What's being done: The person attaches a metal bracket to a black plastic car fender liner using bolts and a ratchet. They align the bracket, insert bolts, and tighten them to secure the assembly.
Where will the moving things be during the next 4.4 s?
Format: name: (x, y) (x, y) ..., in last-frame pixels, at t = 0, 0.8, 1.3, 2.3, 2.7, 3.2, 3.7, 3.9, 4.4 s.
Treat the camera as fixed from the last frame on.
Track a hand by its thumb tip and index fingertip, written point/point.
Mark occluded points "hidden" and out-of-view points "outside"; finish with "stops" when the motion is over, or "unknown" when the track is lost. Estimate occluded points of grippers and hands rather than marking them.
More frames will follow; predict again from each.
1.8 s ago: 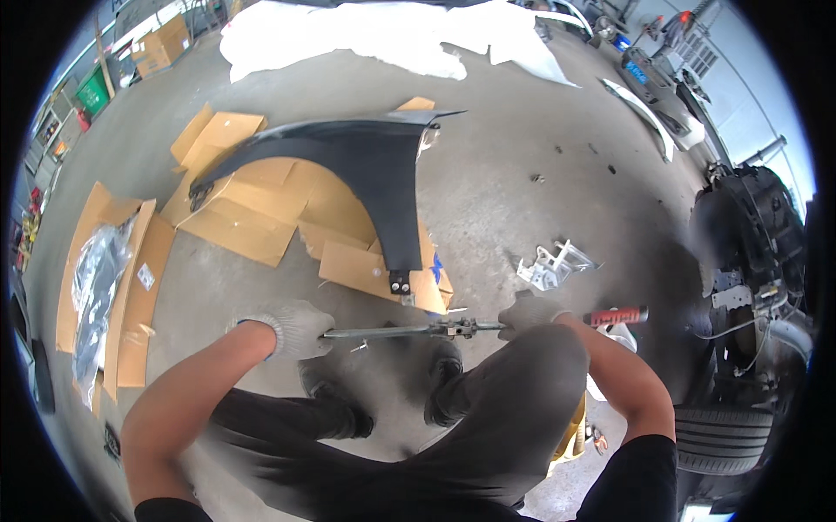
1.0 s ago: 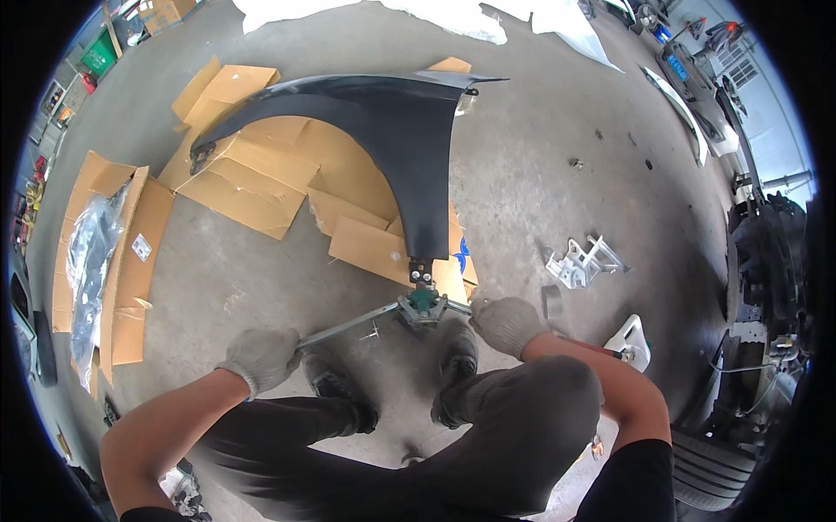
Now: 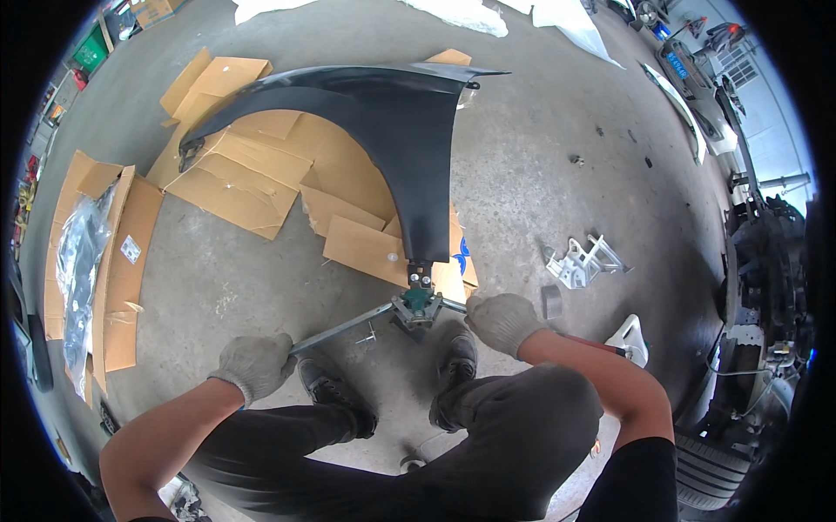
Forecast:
long-handled rivet gun with green head and red grips: (417, 308) (410, 292) (412, 294) (422, 289) (417, 291) (413, 288) (413, 288) (411, 285) (417, 290)
left hand: (292, 360)/(279, 354) (292, 338)/(280, 330) (252, 361)/(267, 360) (305, 419)/(317, 391) (415, 412)/(428, 393) (243, 356)/(246, 350) (269, 379)/(289, 379) (280, 374)/(292, 375) (418, 412)/(436, 411)
right hand: (480, 316)/(484, 312) (533, 345)/(543, 344) (531, 355)/(534, 365) (506, 378)/(495, 367) (456, 387)/(452, 364) (551, 333)/(533, 320) (550, 355)/(538, 360) (544, 364)/(538, 369) (455, 402)/(463, 396)

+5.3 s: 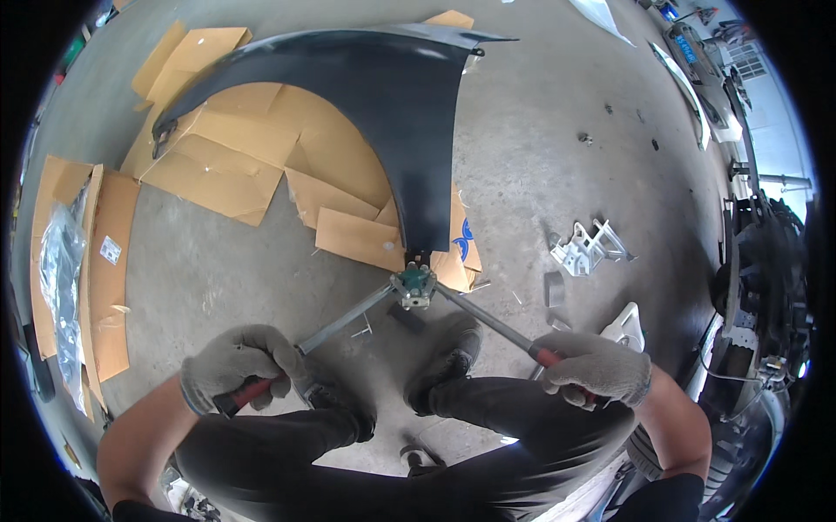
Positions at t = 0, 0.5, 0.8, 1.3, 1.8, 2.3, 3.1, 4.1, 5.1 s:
long-handled rivet gun with green head and red grips: (414, 287) (419, 328) (426, 357) (707, 202) (585, 284) (536, 281) (555, 292) stops
black car fender with metal bracket: (395, 94) (395, 94) (395, 94) (395, 94) (385, 96) (396, 77) (398, 19) outside outside
left hand: (278, 380)/(287, 376) (406, 481)/(411, 469) (378, 521)/(400, 521) (391, 161)/(386, 134) (403, 259)/(405, 253) (403, 215)/(414, 207) (370, 83)/(391, 93) outside outside
right hand: (552, 388)/(539, 373) (482, 467)/(479, 399) (541, 509)/(531, 432) (656, 357)/(655, 331) (537, 366)/(537, 366) (509, 355)/(513, 356) (488, 87)/(435, 123) (432, 249)/(429, 235) (432, 343)/(431, 343)

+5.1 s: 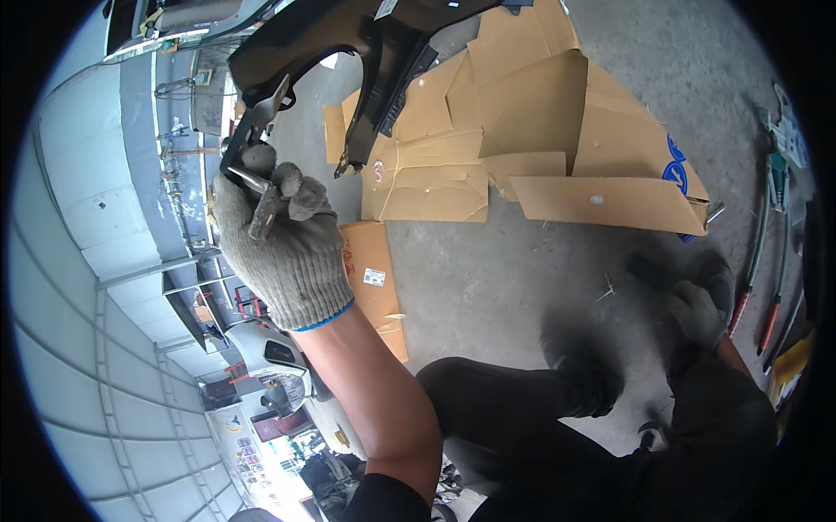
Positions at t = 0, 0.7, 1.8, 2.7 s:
black car fender with metal bracket: (342, 33) (388, 131) (398, 139) (420, 116)
left hand: (212, 182)/(247, 152) (418, 243)/(453, 224) (473, 249)/(504, 238) (461, 215)/(498, 211)
right hand: (672, 300)/(673, 299) (707, 275)/(705, 272) (646, 298)/(663, 276) (641, 307)/(654, 274)

